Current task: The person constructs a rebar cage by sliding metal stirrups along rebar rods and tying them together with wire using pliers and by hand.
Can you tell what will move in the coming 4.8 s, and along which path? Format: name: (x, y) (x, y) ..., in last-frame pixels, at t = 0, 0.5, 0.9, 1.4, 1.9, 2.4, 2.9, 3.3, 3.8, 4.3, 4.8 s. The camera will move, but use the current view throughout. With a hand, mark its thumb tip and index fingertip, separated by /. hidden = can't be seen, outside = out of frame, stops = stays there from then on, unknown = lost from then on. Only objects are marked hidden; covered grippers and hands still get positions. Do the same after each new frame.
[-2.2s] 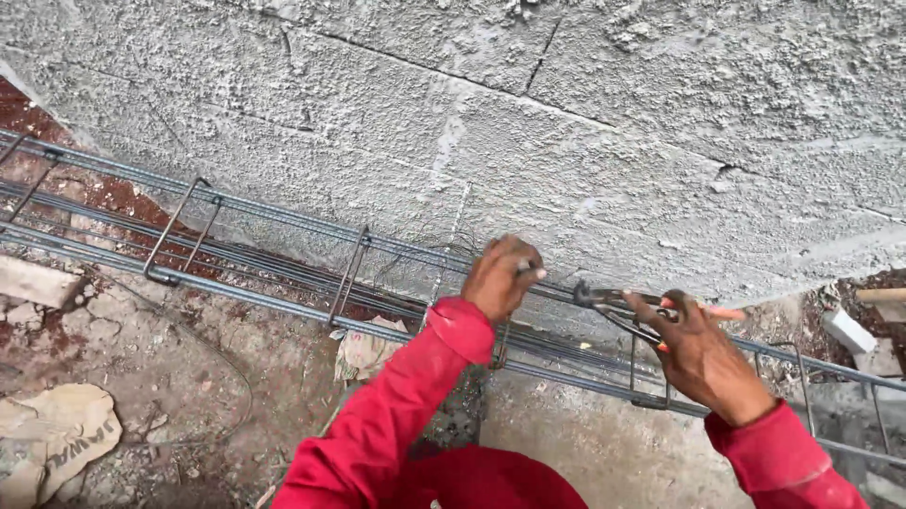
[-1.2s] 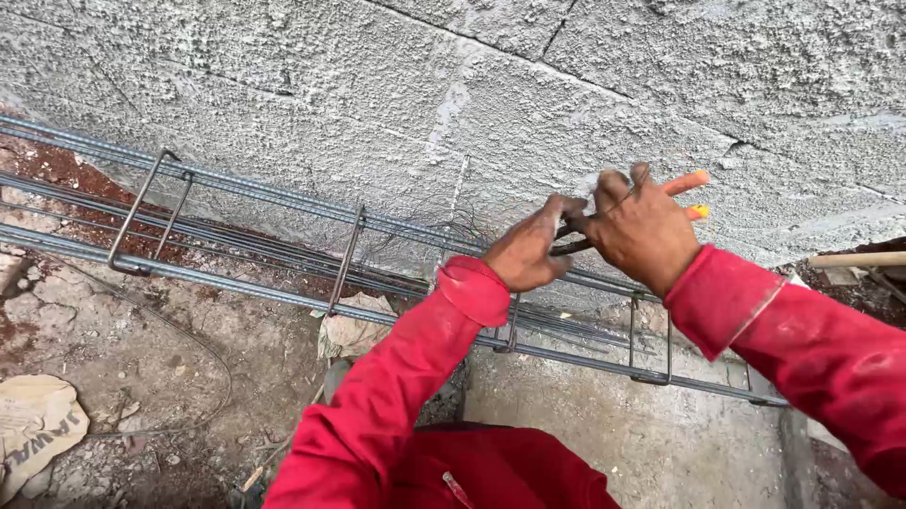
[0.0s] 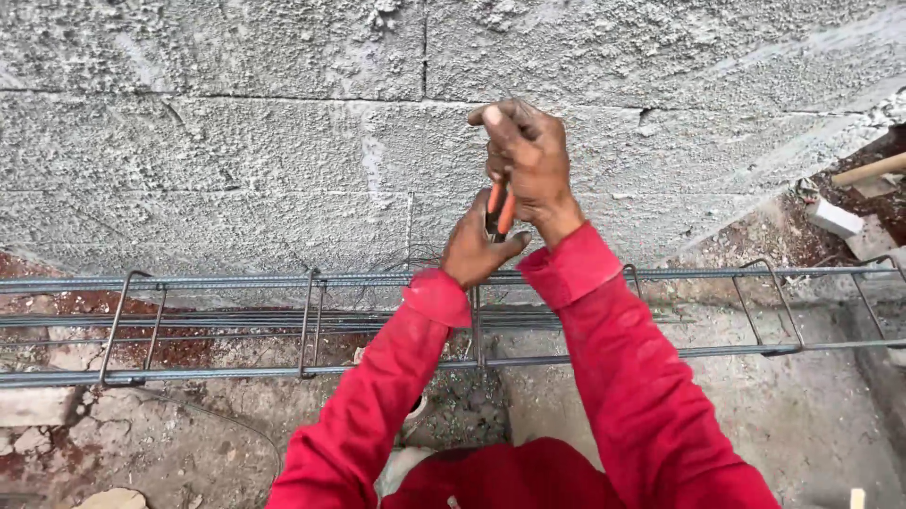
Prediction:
orange-handled pliers: (498, 215) (500, 220) (498, 210) (503, 214) (574, 227) (659, 426) (735, 484) outside outside outside outside
thin piece of tie wire: (593, 140) (609, 170) (592, 176) hidden hidden hidden outside outside outside outside outside
left hand: (523, 233)/(506, 209) (523, 239)/(515, 218) (525, 228)/(516, 220) (535, 230)/(529, 207) (570, 226)/(582, 204) (686, 463)/(717, 448) (783, 469)/(787, 470) outside outside outside outside
right hand: (489, 116)/(477, 122) (483, 134)/(477, 145) (477, 144)/(474, 139) (488, 151)/(488, 149) (598, 234)/(632, 208) (647, 503)/(661, 472) outside outside outside outside outside

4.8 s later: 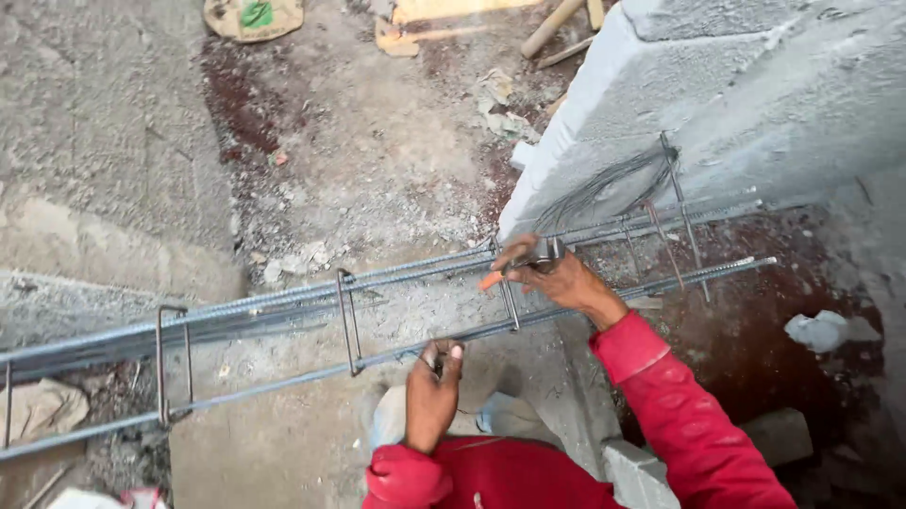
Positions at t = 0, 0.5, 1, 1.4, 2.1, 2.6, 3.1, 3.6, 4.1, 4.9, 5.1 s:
orange-handled pliers: (524, 262) (476, 296) (470, 287) stops
thin piece of tie wire: (433, 362) (435, 382) (528, 354) (582, 323) (574, 330) (563, 318) (584, 303) (597, 283) (606, 284) (602, 288) (600, 294)
rusty rectangular stirrup: (660, 246) (660, 246) (613, 225) (658, 230) (639, 248) (649, 242) (623, 251) (607, 240) stops
left hand: (459, 348)/(460, 350) (459, 365)/(452, 355) (542, 347)/(534, 339) (587, 302)/(578, 287) (577, 328)/(565, 334) (571, 321)/(566, 323) (588, 295)/(586, 287) (595, 284)/(592, 278) (587, 283)/(585, 276) (591, 292)/(581, 287) (584, 292)/(577, 290)
right hand: (508, 274)/(502, 259) (463, 307)/(464, 256) (614, 261)/(603, 246) (624, 286)/(599, 264) (621, 286)/(596, 264) (623, 282)/(618, 257) (602, 255)/(597, 248) (600, 253)/(593, 245) (602, 264)/(602, 272) (635, 304)/(641, 298) (627, 308)/(622, 300)

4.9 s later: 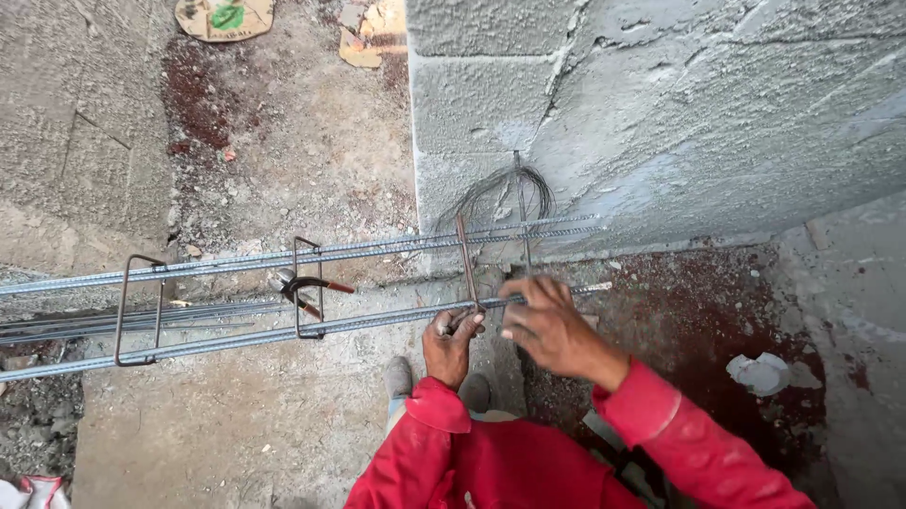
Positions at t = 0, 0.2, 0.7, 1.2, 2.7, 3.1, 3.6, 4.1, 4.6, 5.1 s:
orange-handled pliers: (302, 287) (302, 287) (302, 287) (302, 287) (302, 287) (302, 287) (302, 287) (270, 285) (573, 330) (517, 415)
thin piece of tie wire: (484, 314) (486, 320) (480, 306) (472, 294) hidden hidden hidden hidden hidden (452, 339)
left hand: (478, 317)/(474, 311) (472, 316)/(470, 313) (466, 310)/(464, 310) (483, 312)/(479, 320) (612, 224)/(628, 210) (564, 335)/(572, 315) (292, 281)/(295, 254) (266, 296)/(256, 286) (464, 320)/(457, 274) (447, 347)/(438, 330)
right hand: (505, 334)/(513, 329) (509, 337)/(504, 329) (501, 311)/(509, 294) (488, 289)/(488, 292) (543, 272)/(542, 253) (528, 289)/(538, 285) (578, 380)/(598, 356) (771, 383)/(788, 366) (552, 374)/(538, 347) (521, 457)/(529, 406)

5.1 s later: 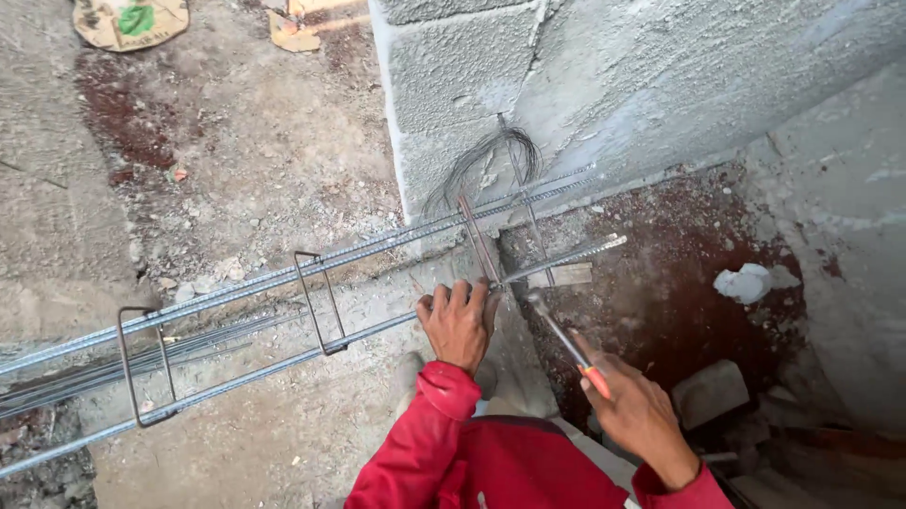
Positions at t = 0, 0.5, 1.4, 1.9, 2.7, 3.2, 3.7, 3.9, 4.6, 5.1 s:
orange-handled pliers: (572, 348) (573, 359) (658, 338) (600, 345) (611, 299) (601, 372) (547, 377) (553, 378) (580, 378) (605, 329)
thin piece of tie wire: (498, 290) (499, 306) (509, 298) (515, 292) (539, 278) hidden hidden hidden hidden hidden
left hand: (494, 299)/(483, 284) (488, 315)/(491, 290) (547, 406)/(564, 393) (494, 332)/(502, 304) (516, 288)/(518, 278) (515, 321)/(532, 284) (554, 368)/(595, 341) (555, 370)/(597, 346) (561, 353)/(562, 347) (586, 315)/(589, 307)
right hand: (586, 383)/(582, 337) (568, 392)/(570, 357) (640, 359)/(640, 350) (600, 375)/(579, 318) (609, 326)/(598, 283) (582, 375)/(594, 387) (542, 399)/(571, 374) (535, 418)/(578, 386) (493, 475)/(495, 447) (599, 348)/(613, 291)

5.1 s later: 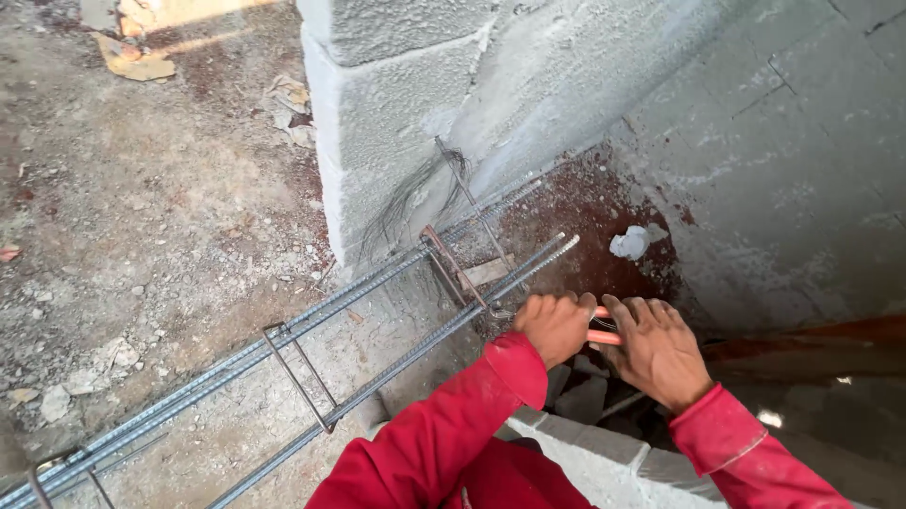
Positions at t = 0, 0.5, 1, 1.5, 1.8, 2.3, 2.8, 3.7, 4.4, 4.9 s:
orange-handled pliers: (587, 325) (580, 319) (581, 386) (582, 382) (586, 373) (560, 325) (504, 375) (597, 377) (564, 289) (554, 264)
thin piece of tie wire: hidden hidden hidden hidden hidden hidden hidden (539, 494) (440, 341) (430, 314)
left hand: (578, 317)/(578, 309) (574, 319)/(581, 304) (603, 402)/(601, 386) (607, 413)/(615, 398) (592, 398)/(586, 389) (573, 366)/(544, 320) (559, 400)/(544, 360) (540, 452)/(526, 418) (439, 324)/(440, 309) (424, 296)/(409, 301)
right hand: (602, 348)/(605, 292) (623, 327)/(605, 296) (602, 436)/(609, 428) (586, 401)/(593, 397) (596, 411)/(611, 384) (577, 364)/(559, 371) (595, 412)/(567, 384) (607, 372)/(590, 354) (572, 278)/(582, 266) (556, 235)/(544, 213)

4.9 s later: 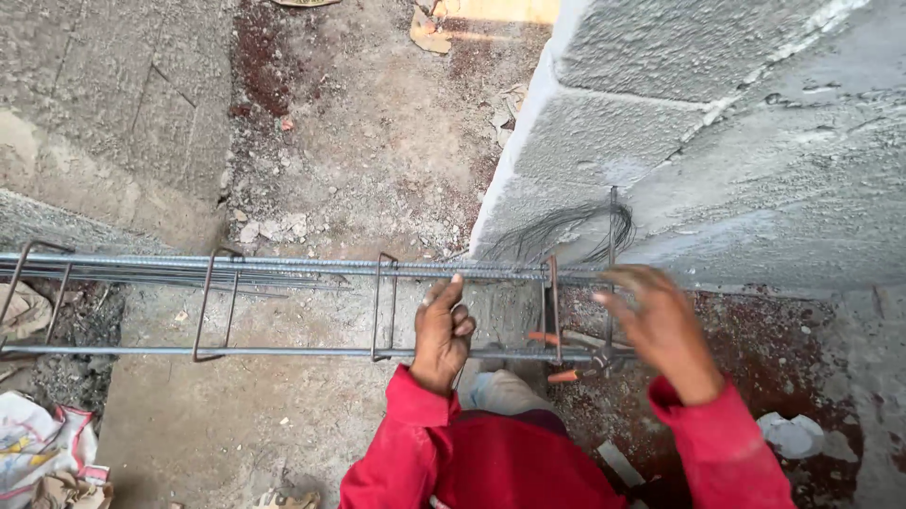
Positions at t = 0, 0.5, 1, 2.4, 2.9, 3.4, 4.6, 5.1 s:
thin piece of tie wire: (456, 300) (492, 291) (530, 282) (526, 254) (532, 249) (533, 245) (532, 247) (533, 237)
left hand: (458, 281)/(448, 280) (508, 277)/(496, 254) (523, 298)/(534, 290) (527, 263)/(531, 244) (525, 266)/(526, 265) (527, 267)/(526, 266) (521, 241)/(516, 257) (524, 226)/(526, 242)
right hand: (603, 302)/(609, 278) (600, 249)/(591, 225) (595, 224)/(581, 221) (546, 236)/(532, 222) (548, 233)/(542, 225) (544, 227)/(543, 225) (553, 242)/(543, 251) (547, 246)/(544, 267)

